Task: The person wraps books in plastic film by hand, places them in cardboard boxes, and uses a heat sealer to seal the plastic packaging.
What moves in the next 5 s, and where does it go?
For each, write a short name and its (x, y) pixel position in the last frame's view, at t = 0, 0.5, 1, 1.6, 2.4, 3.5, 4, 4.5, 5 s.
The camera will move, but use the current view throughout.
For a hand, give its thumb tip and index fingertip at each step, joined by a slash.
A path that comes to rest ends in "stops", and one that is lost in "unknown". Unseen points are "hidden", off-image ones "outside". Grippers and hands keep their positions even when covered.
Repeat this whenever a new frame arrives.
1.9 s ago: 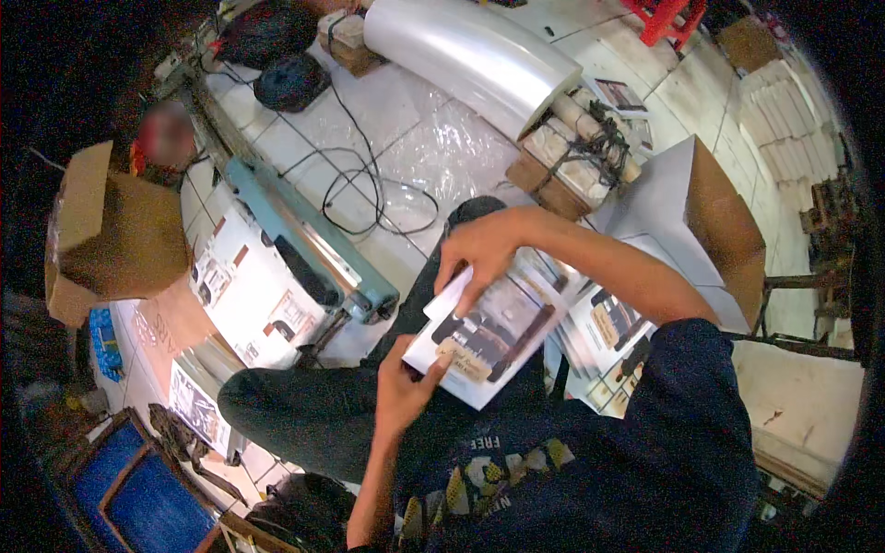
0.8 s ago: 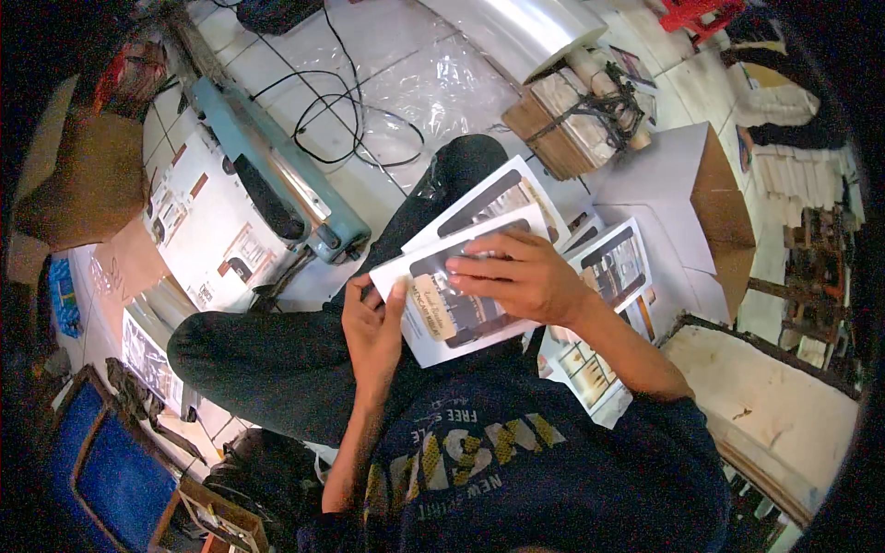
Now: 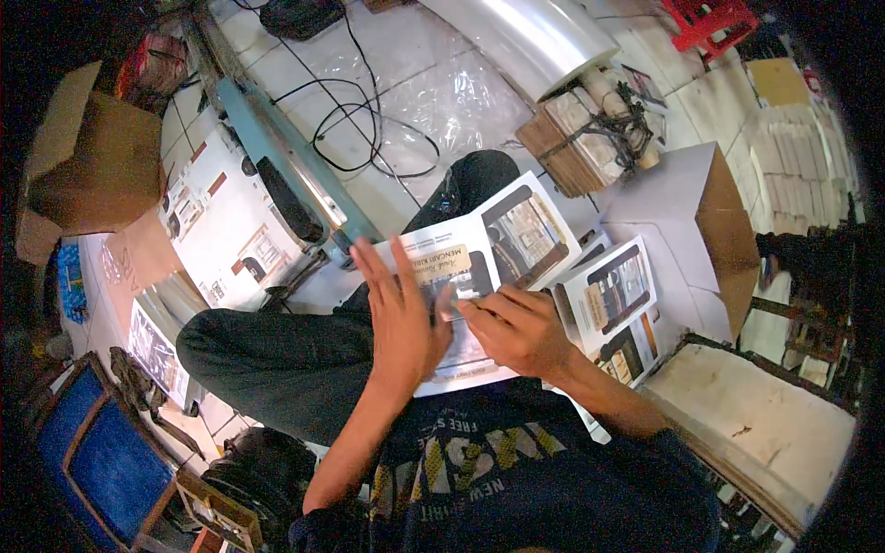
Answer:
white paperback book: (449, 304) (470, 316) (472, 329) (625, 270) (619, 292) stops
white paperback book: (523, 235) (523, 235) (523, 235) (523, 235) (523, 235) (513, 253) stops
torn clear plastic wrapper: (459, 301) (559, 275) (514, 237) hidden hidden hidden hidden hidden hidden
left hand: (438, 293)/(395, 233) (392, 277)/(402, 259) (367, 257)/(409, 280) (465, 274)/(467, 276) (472, 157)/(440, 101) (467, 273)/(445, 226) (472, 261)/(448, 232) (463, 237)/(449, 239) (472, 245)/(460, 243)
right hand: (479, 322)/(468, 300) (572, 216)/(574, 220) (552, 174)/(551, 162) (702, 276)/(685, 238) (383, 484)/(365, 479) (327, 544)/(297, 533) outside (342, 535)/(307, 496) (493, 261)/(503, 237)

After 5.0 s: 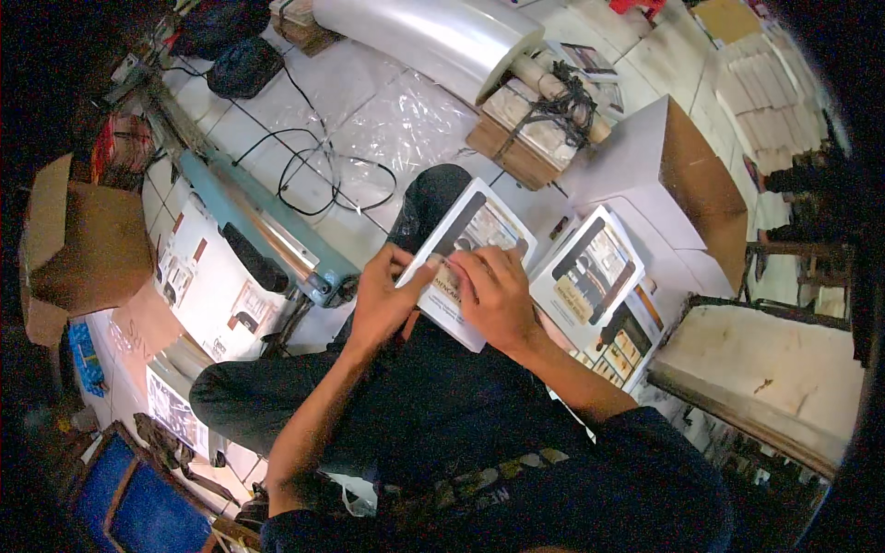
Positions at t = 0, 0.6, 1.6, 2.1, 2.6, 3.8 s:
white paperback book: (470, 260) (412, 309) (404, 271) (372, 305) (312, 388) (630, 271)
torn clear plastic wrapper: (467, 260) (524, 194) (442, 251) (417, 261) (387, 65) hidden
left hand: (435, 261)/(425, 262) (396, 367)/(391, 330) (398, 298)/(405, 280) (357, 348)/(348, 324) (250, 446)/(245, 411) (447, 175)/(448, 160)
right hand: (459, 272)/(461, 247) (557, 170)/(551, 151) (442, 259)/(443, 250) (407, 249)/(438, 245) (398, 45)/(395, 46) (629, 280)/(643, 263)

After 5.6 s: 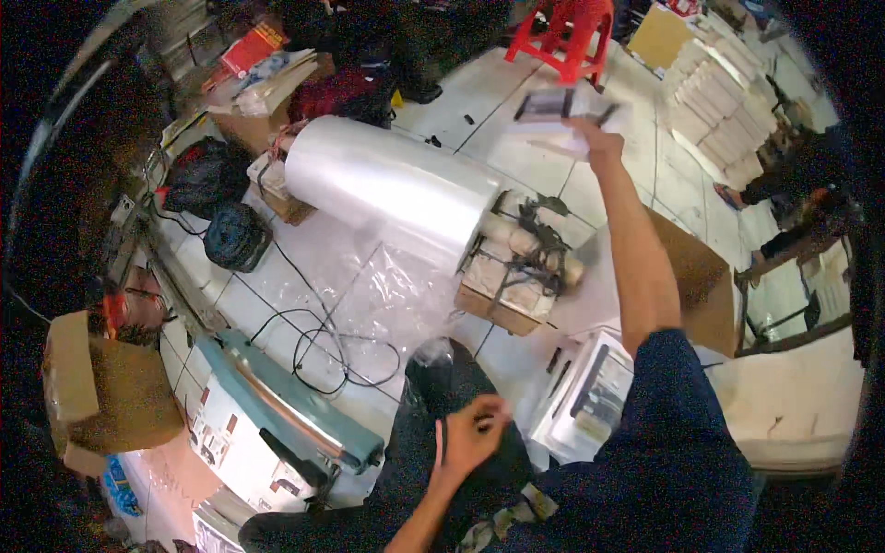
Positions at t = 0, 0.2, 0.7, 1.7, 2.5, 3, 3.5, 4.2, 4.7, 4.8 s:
white paperback book: (550, 113) (513, 140) (404, 469) (415, 446) (401, 494) (382, 452) (436, 421) (422, 431) stops
white paperback book: (592, 118) (612, 144) (477, 443) stops
torn clear plastic wrapper: hidden (513, 141) (397, 491) (427, 461) (449, 348) (398, 373) (393, 417) (394, 417) (397, 424) (392, 428)
left hand: (508, 415)/(503, 402) (434, 381)/(449, 363) (384, 501)/(384, 490) (454, 484)/(390, 459) outside/(350, 503) (382, 516)/(337, 478) (419, 489)/(430, 445) (432, 462)/(424, 443) (417, 464)/(419, 450) (416, 473)/(423, 460)
right hand: (578, 120)/(593, 127) (599, 184)/(586, 178) (503, 462)/(528, 400) (469, 465)/(482, 430) (514, 333)/(502, 317) (436, 391)/(427, 365) (438, 474)/(427, 456) (436, 457)/(430, 429) (453, 475)/(452, 453) (447, 472)/(444, 449)

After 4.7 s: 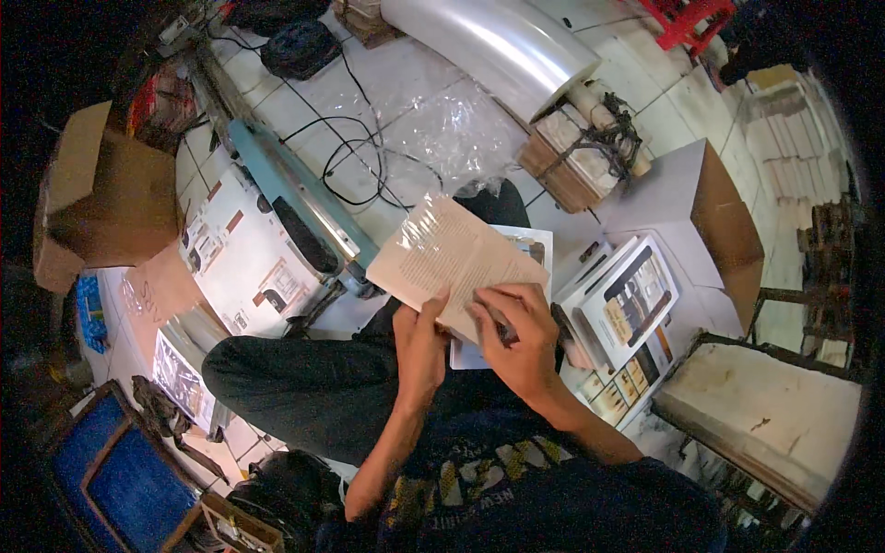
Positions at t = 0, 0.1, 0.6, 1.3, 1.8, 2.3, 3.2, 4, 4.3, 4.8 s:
white paperback book: (454, 267) (450, 266) (472, 279) (289, 350) (649, 269) (637, 294) (644, 295) stops
white paperback book: (526, 256) (526, 256) (526, 256) (526, 256) (526, 256) (526, 256) (498, 302) (476, 319) (475, 313) (483, 250)
torn clear plastic wrapper: (436, 238) (432, 237) (471, 263) (495, 83) hidden hidden hidden hidden hidden hidden
crumpled clear plastic wrapping: hidden hidden hidden (515, 296) (515, 296) (515, 296) (497, 284) (474, 310) (474, 314) (485, 320)
left hand: (442, 290)/(445, 279) (439, 298)/(448, 290) (469, 316)/(457, 293) (299, 397)/(251, 381) (606, 412)/(607, 327) unknown
right hand: (476, 315)/(486, 285) (475, 305)/(484, 274) (483, 278)/(493, 275) (519, 31)/(520, 26) (573, 338)/(621, 266) (635, 313)/(683, 303) (516, 248)/(512, 227) (547, 312)/(541, 298) (505, 313)/(490, 284) (533, 351)/(511, 339)

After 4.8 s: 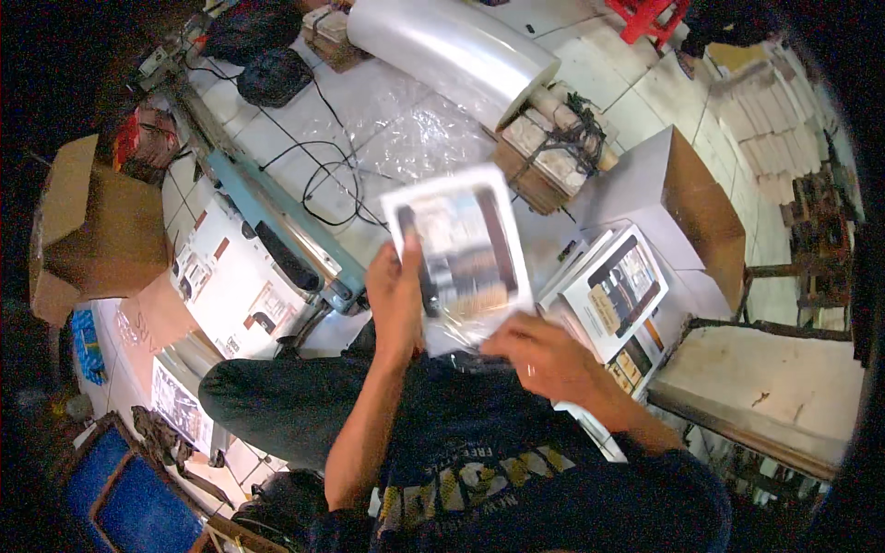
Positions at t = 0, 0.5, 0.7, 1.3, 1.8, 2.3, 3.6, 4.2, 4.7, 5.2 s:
white paperback book: (459, 257) (380, 313) (360, 350) (529, 302) (617, 286) stops
brown cardboard box: (97, 228) (97, 228) (97, 228) (97, 228) (97, 228) (97, 228) (97, 228) (87, 230) (69, 263) (95, 263)
crumpled clear plastic wrapping: (467, 325) (479, 343) (473, 211) (435, 142) (435, 142) (400, 186) (228, 340) (44, 338) (59, 275) (106, 248)
left hand: (412, 232)/(418, 238) (375, 268)/(415, 242) (364, 313)/(424, 297) (497, 262)/(498, 267) (480, 168)/(423, 90) (404, 191)/(380, 174) (219, 286)/(242, 256) (45, 378)/(39, 364) (94, 245)/(65, 219) (140, 257)/(125, 230)
right hand: (517, 351)/(493, 340) (486, 341)/(467, 308) (507, 170)/(507, 164) (601, 256)/(592, 226) (593, 232)/(650, 184) (395, 197)/(396, 185) (256, 305)/(228, 290) (83, 224)/(63, 195) (123, 255)/(90, 249) (162, 290)/(122, 273)

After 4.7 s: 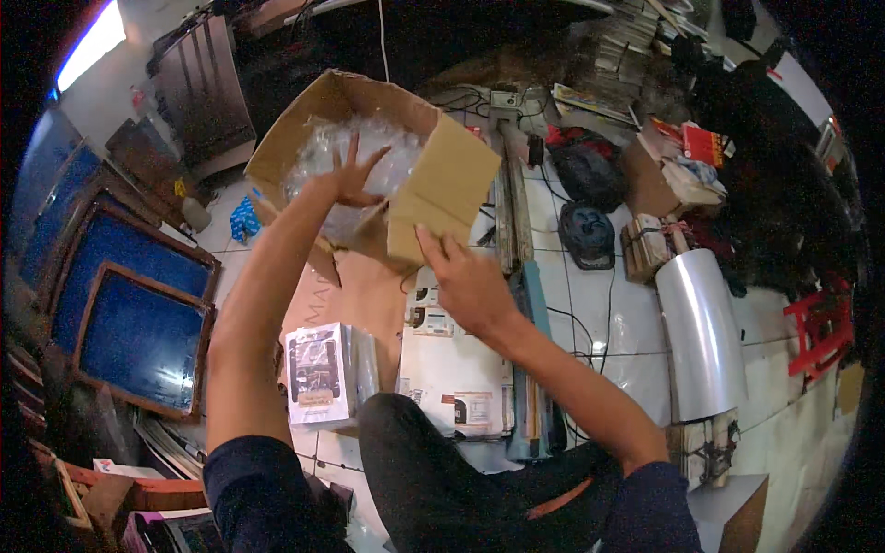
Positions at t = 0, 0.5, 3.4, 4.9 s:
brown cardboard box: (371, 166) (400, 204) (424, 239) (424, 239)
crumpled clear plastic wrapping: (353, 159) (390, 190) hidden hidden
clear plastic sleeve: hidden hidden (709, 522) (640, 472)
left hand: (406, 191)/(404, 139) (408, 233)/(416, 201) unknown
right hand: (464, 267)/(444, 223) (474, 333)/(462, 286) (717, 534)/(719, 536) (659, 493)/(668, 486)

